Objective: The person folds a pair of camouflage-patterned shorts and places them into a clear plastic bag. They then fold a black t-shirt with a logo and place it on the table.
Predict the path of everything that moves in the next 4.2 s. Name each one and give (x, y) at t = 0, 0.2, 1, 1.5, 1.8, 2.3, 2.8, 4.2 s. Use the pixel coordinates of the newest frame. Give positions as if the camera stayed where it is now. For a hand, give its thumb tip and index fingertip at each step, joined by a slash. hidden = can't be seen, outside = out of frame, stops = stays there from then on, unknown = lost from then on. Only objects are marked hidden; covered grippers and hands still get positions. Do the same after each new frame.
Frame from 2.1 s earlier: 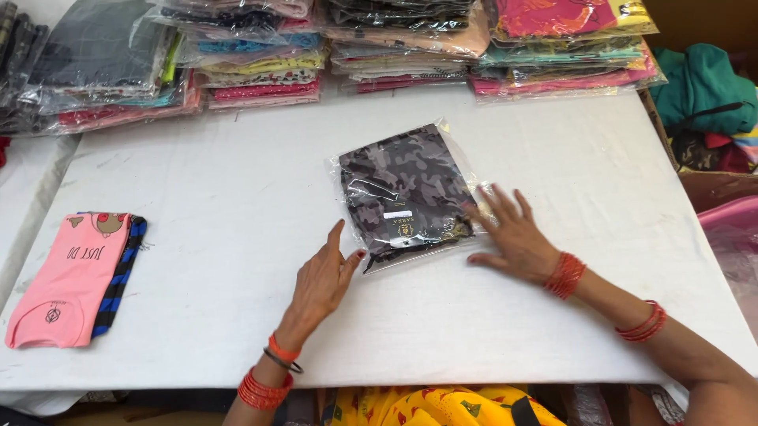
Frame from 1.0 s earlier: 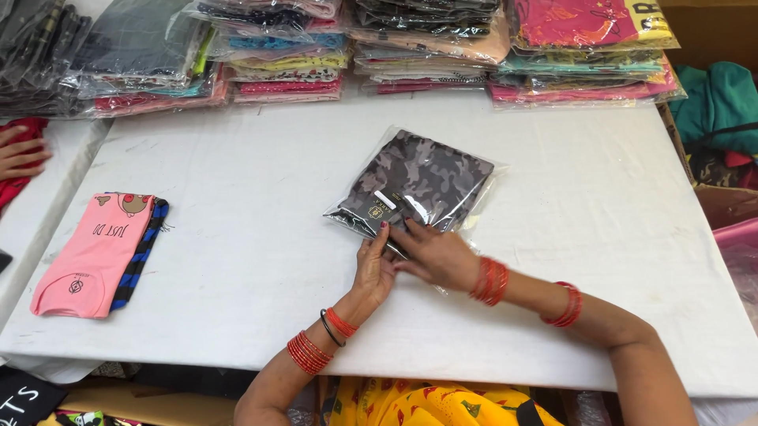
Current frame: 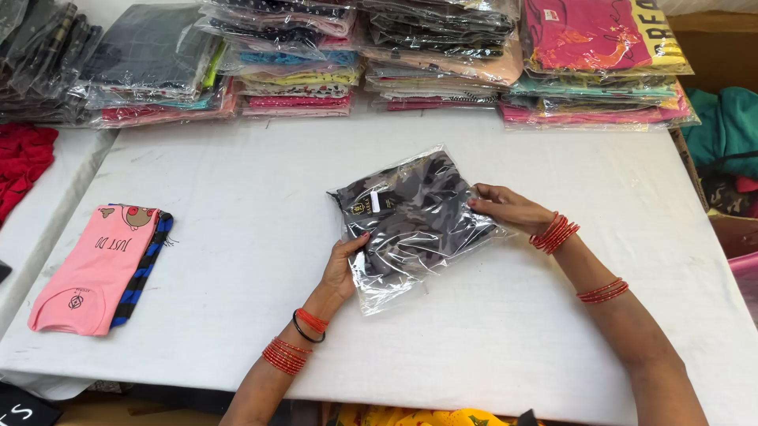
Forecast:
camouflage shorts in clear plastic bag: (412, 219) (397, 217) (324, 199) (289, 209) (161, 223) (96, 0) (150, 29) (193, 33)
left hand: (369, 235)/(377, 226) (352, 232)/(361, 227) (299, 219)/(299, 209) (275, 215)/(267, 209) (139, 217)/(121, 207) (99, 39)/(65, 48) (153, 72)/(152, 68) (243, 290)/(230, 267)
right hand: (470, 202)/(467, 204) (455, 206)/(446, 203) (363, 230)/(374, 200) (361, 229)/(352, 220) (356, 235)/(342, 231) (364, 235)/(351, 234) (371, 233)/(358, 233) (612, 203)/(605, 193)

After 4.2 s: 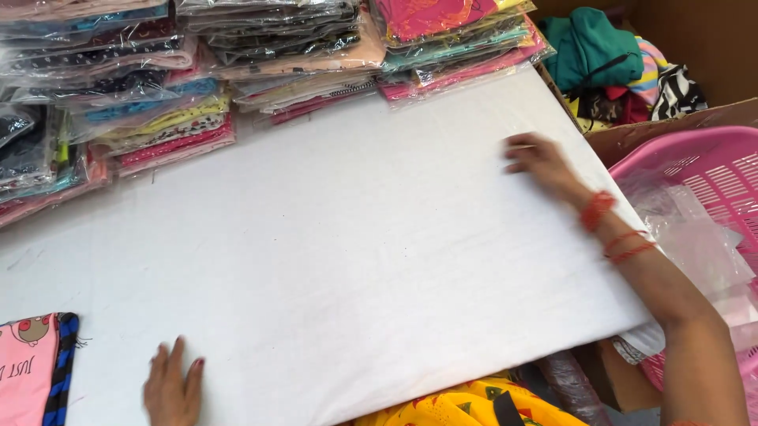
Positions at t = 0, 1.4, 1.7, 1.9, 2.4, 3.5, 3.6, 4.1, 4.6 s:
black Gucci logo t-shirt: hidden hidden hidden (188, 329) (343, 291) (486, 76) (460, 130) (390, 226) (400, 216)
right hand: (514, 152)/(506, 144) (545, 147)/(537, 143) (536, 145)/(529, 140) (532, 146)/(526, 140) (464, 198)/(456, 170) (563, 133)/(563, 92) (470, 246)/(446, 211) (473, 228)/(459, 183) (472, 136)/(483, 107)

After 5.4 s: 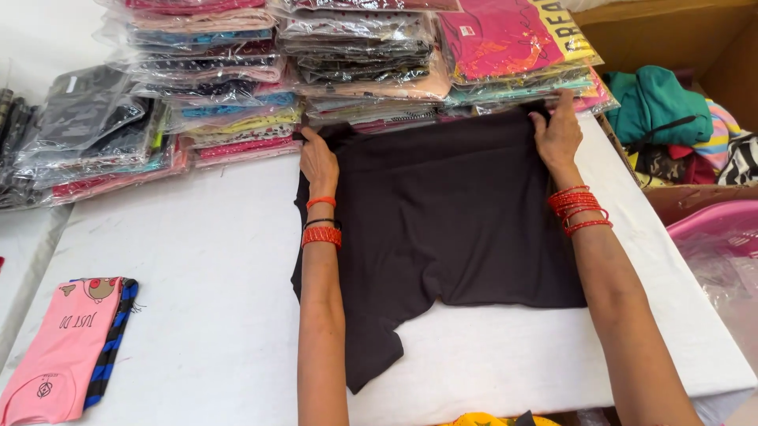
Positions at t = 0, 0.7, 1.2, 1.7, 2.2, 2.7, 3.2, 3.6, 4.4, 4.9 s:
black Gucci logo t-shirt: (438, 219) (418, 215) (419, 213) (437, 242) (442, 240) (447, 252) (442, 243) (442, 236) (437, 232) (434, 231)
left hand: (323, 143)/(310, 136) (386, 384)/(375, 336) (306, 320)/(319, 306) (349, 393)/(344, 366) (304, 394)/(332, 371) (293, 414)/(334, 393) (289, 333)/(307, 327) (302, 290)/(294, 278) (311, 342)/(287, 298) (337, 281)/(328, 259)
right hand: (535, 110)/(555, 95) (555, 317)/(546, 284) (598, 264)/(588, 259) (637, 311)/(622, 300) (645, 305)/(625, 289) (666, 324)/(643, 315) (622, 271)/(608, 260) (595, 249)/(594, 220) (596, 254)/(604, 228) (548, 244)/(543, 220)

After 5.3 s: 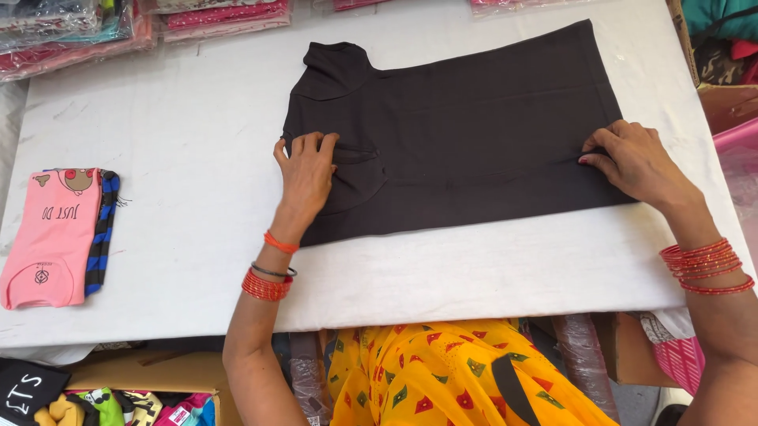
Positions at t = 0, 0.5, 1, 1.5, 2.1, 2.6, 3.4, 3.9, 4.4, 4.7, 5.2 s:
black Gucci logo t-shirt: (452, 142) (455, 146) (455, 146) (452, 146) (453, 144) (455, 138) (455, 148) (461, 149) (450, 169) (451, 173) (445, 168)
left hand: (333, 164)/(337, 141) (374, 233)/(375, 197) (334, 179)/(331, 153) (335, 159)/(330, 150) (345, 201)/(340, 185) (382, 209)/(384, 170) (338, 65)/(304, 56) (329, 55)/(311, 48) (315, 150)/(316, 142) (313, 155)/(313, 150) (328, 178)/(328, 165)
right hand: (585, 164)/(591, 152) (529, 207)/(529, 159) (567, 177)/(574, 135) (556, 170)/(555, 141) (556, 171)/(554, 145) (575, 160)/(578, 124) (556, 57)/(551, 28) (568, 49)/(573, 32) (587, 124)/(590, 110) (595, 132)/(598, 118) (628, 122)/(601, 108)

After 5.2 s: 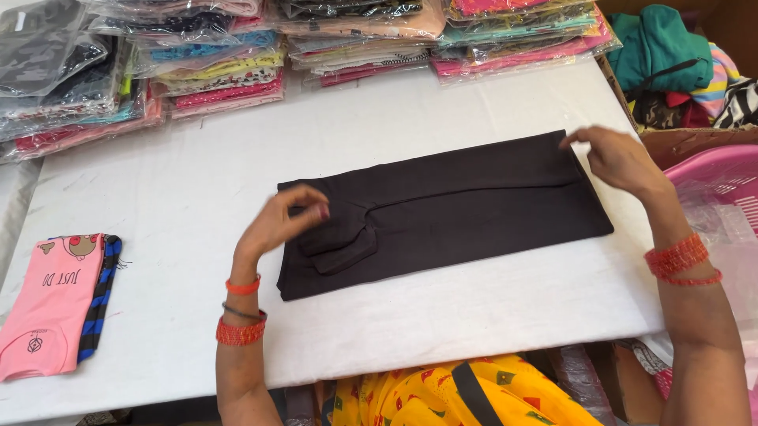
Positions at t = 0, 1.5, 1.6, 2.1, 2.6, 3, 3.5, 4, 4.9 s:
black Gucci logo t-shirt: (441, 208) (441, 208) (441, 208) (441, 208) (437, 204) (433, 206) (379, 219) (358, 219) (357, 219)
left hand: (328, 219)/(327, 208) (328, 177)/(323, 161) (353, 192)/(344, 166) (381, 217)/(363, 180) (415, 193)/(403, 161) (411, 183)/(408, 163) (360, 218)/(365, 194) (199, 316)/(214, 281) (355, 198)/(335, 168)
right hand: (588, 154)/(564, 144) (490, 153)/(483, 124) (492, 163)/(487, 129) (568, 155)/(592, 140) (551, 158)/(583, 163) (547, 151)/(554, 151) (393, 142)/(395, 137) (295, 212)/(309, 185) (392, 161)/(413, 155)

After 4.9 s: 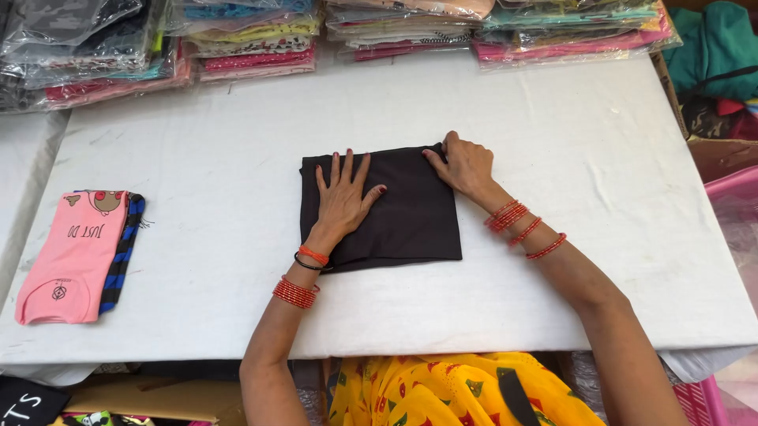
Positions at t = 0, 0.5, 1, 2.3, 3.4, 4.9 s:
black Gucci logo t-shirt: (381, 207) (413, 197) (470, 186) (470, 186) (474, 203) (485, 182)
left hand: (384, 186)/(365, 153) (415, 184)/(398, 152) (455, 204)/(440, 164) (408, 246)/(420, 226) (398, 140)/(401, 139) (450, 265)/(468, 238)
right hand: (425, 152)/(448, 147) (467, 128)/(479, 110) (544, 185)/(551, 167) (545, 257)/(541, 211) (549, 103)/(541, 112) (531, 210)/(532, 167)

